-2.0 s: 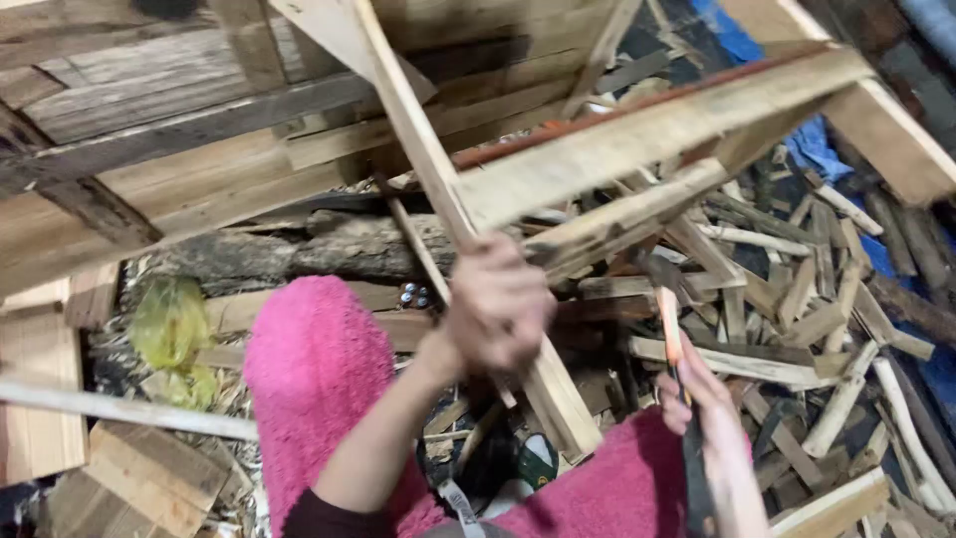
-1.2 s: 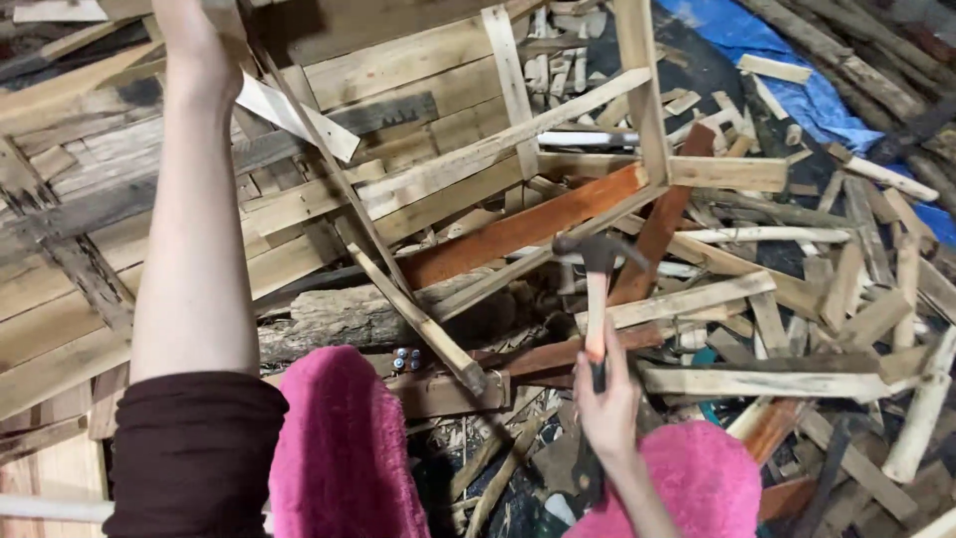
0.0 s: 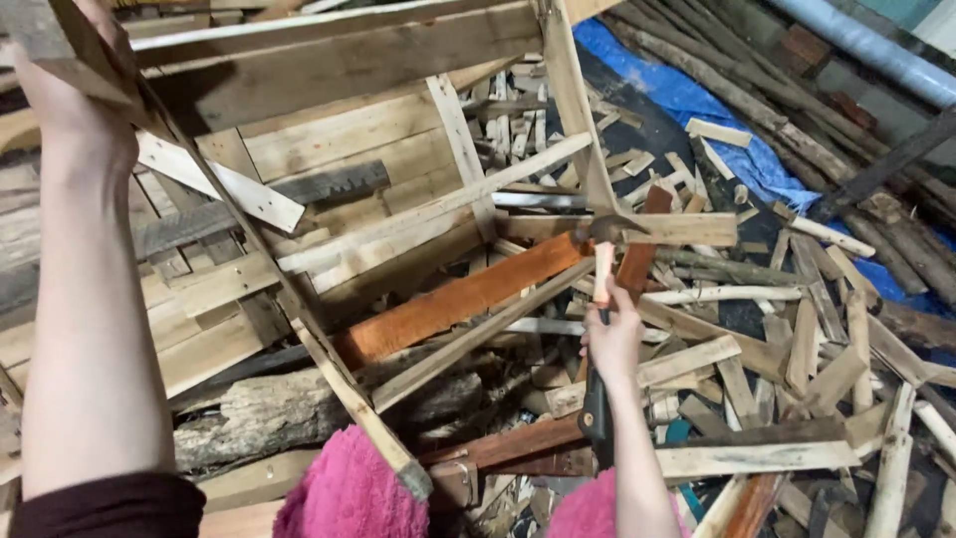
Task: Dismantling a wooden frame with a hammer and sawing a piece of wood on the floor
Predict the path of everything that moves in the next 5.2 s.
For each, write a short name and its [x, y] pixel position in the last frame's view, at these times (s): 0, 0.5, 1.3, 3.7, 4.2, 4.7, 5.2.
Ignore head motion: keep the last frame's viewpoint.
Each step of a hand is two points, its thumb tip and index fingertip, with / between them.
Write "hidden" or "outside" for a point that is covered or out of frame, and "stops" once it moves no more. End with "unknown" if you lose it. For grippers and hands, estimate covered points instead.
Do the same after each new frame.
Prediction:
claw hammer with black grip: [600, 321] [608, 305] [594, 312] [470, 385] [482, 392] [508, 402] [602, 463]
wooden table frame with orange plank top: [284, 239] [287, 238] [286, 243] [213, 272] [215, 270] [226, 266] [152, 351]
left hand: [35, 2]/[100, 52] outside/[99, 46] [36, 1]/[98, 55] [118, 46]/[181, 29] [131, 63]/[192, 50] [150, 82]/[182, 55] [228, 220]/[288, 250]
right hand: [592, 310]/[608, 278] [599, 298]/[620, 267] [585, 300]/[596, 275] [452, 399]/[451, 356] [464, 405]/[470, 355] [493, 413]/[506, 363] [594, 447]/[613, 448]

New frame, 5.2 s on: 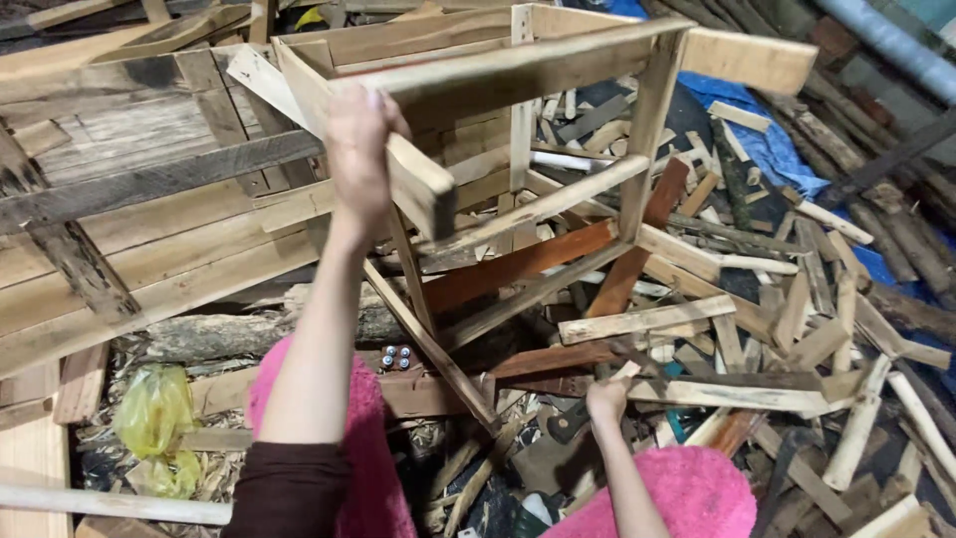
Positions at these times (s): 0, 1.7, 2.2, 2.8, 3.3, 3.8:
claw hammer with black grip: [600, 396] [579, 414] stops
wooden table frame with orange plank top: [306, 194] [212, 236] [148, 287] [178, 287] [190, 247] [204, 166]
right hand: [596, 379]/[612, 382] [536, 275]/[578, 277] [536, 192]/[601, 194] [366, 12]/[415, 9] outside outside

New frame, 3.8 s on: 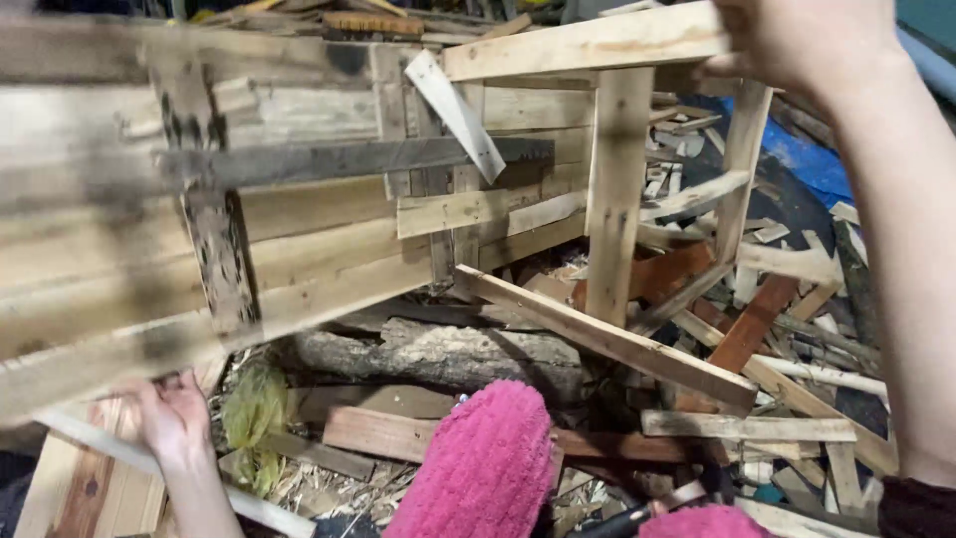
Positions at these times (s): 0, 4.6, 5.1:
wooden table frame with orange plank top: [373, 202] [671, 126] [716, 140]
left hand: [137, 372]/[126, 365] [488, 145]/[490, 151] [617, 170]/[600, 163]

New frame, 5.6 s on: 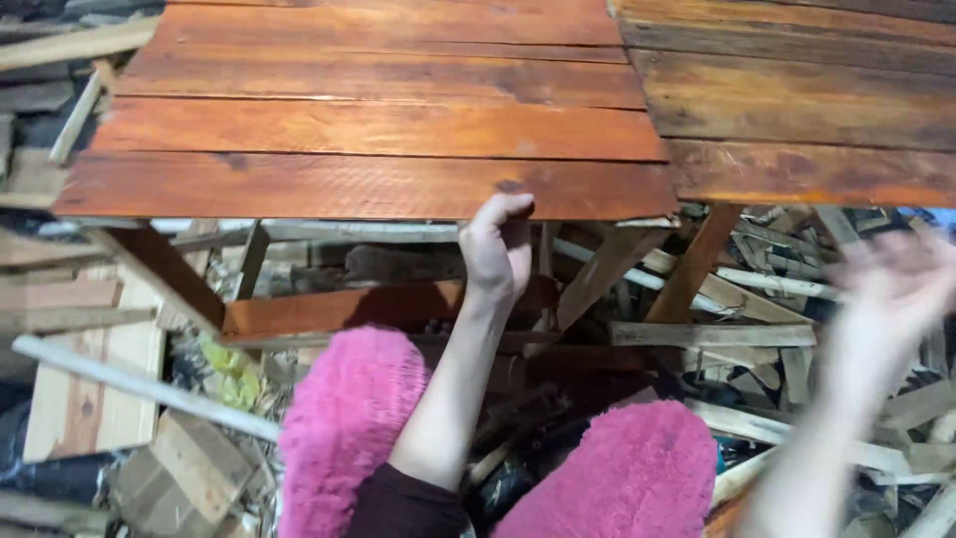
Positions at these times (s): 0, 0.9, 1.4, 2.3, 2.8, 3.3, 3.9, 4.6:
claw hammer with black grip: hidden hidden hidden hidden [589, 404] [563, 422] [572, 364] hidden
wooden table frame with orange plank top: [597, 127] [593, 174] [609, 188] [598, 182] [599, 159] [581, 162] [594, 149] [586, 158]
left hand: [514, 202]/[519, 198] [502, 317]/[478, 288] [496, 319]/[479, 299] [496, 274]/[465, 300] [492, 296]/[475, 277] [419, 318]/[409, 267] [413, 340]/[402, 279] [426, 351]/[409, 277]
right hand: [866, 268]/[923, 236] [534, 333]/[551, 319] [515, 334]/[555, 320] [515, 337]/[550, 320] [531, 337]/[551, 321] [487, 323]/[482, 285] [512, 346]/[495, 268] [500, 345]/[485, 279]

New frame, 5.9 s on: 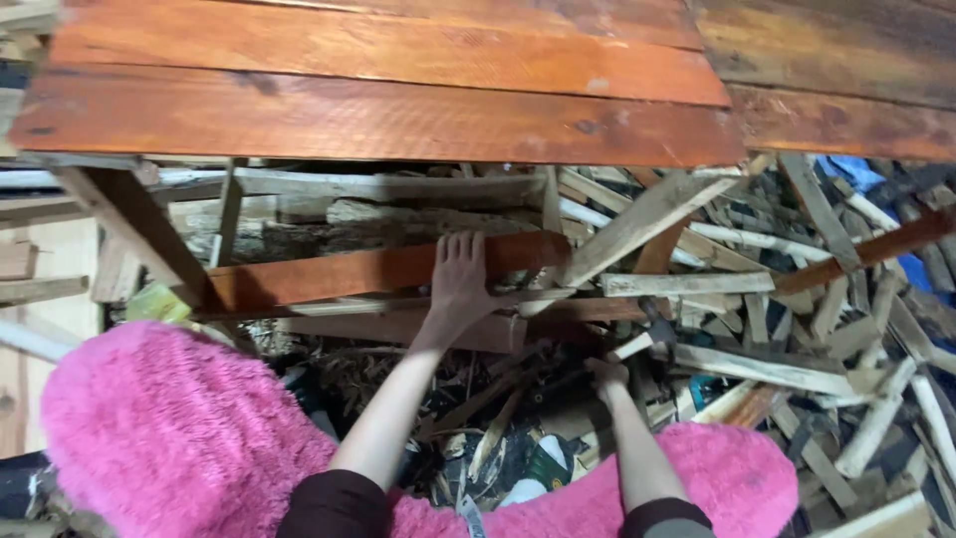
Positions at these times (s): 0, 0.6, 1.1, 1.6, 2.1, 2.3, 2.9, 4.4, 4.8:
claw hammer with black grip: hidden hidden hidden [568, 235] [598, 218] [595, 220] [601, 206] [562, 249] [578, 267]
wooden table frame with orange plank top: [635, 105] [640, 101] [648, 79] [646, 77] [648, 82] [639, 84] [644, 90] [648, 82] [653, 79]
left hand: [512, 306]/[479, 233] [501, 302]/[479, 310] [474, 275]/[478, 293] [427, 284]/[464, 290] [431, 282]/[462, 297] [421, 281]/[458, 295] [431, 283]/[463, 294] [439, 289]/[463, 290] [441, 285]/[461, 287]
right hand: [588, 358]/[607, 354] [652, 415]/[648, 399] [574, 345]/[581, 317] [582, 178]/[615, 208] [588, 213]/[610, 220] [601, 229]/[600, 218] [597, 231]/[606, 232] [543, 251]/[551, 241] [562, 265]/[563, 269]

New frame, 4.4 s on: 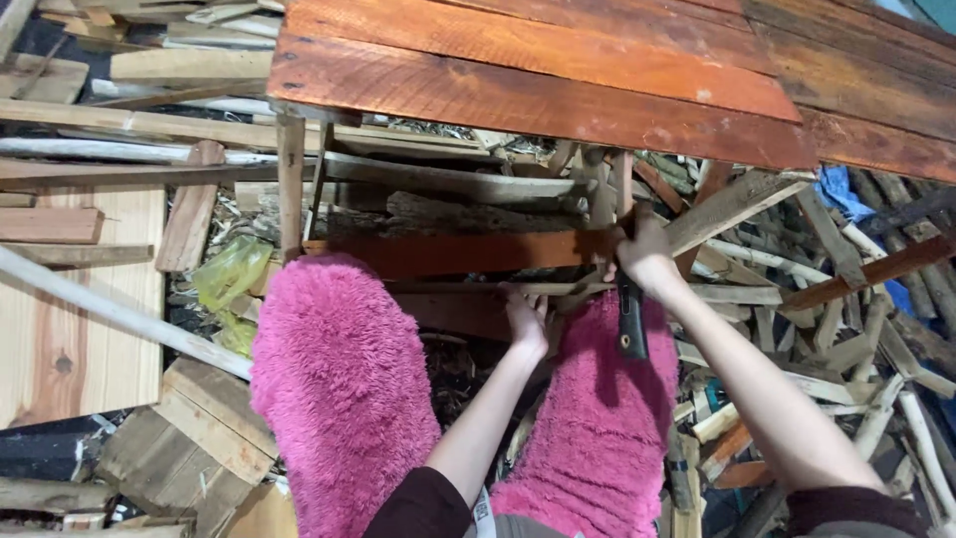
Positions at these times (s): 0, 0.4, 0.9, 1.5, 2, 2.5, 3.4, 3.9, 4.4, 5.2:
claw hammer with black grip: [626, 239] [635, 257] [640, 256] [636, 248] [638, 252] [627, 270] [642, 306] [644, 296] [646, 300] [663, 265]
wooden table frame with orange plank top: [710, 97] [713, 95] [711, 99] [713, 96] [709, 94] [704, 109] [693, 108] [708, 104] [707, 116] [715, 110]
right hand: [609, 239]/[614, 232] [621, 255]/[619, 259] [623, 252]/[623, 260] [617, 253]/[621, 262] [616, 246]/[622, 253] [612, 262]/[612, 266] [626, 298]/[626, 310] [630, 283]/[631, 304] [632, 274]/[629, 284] [656, 262]/[648, 283]

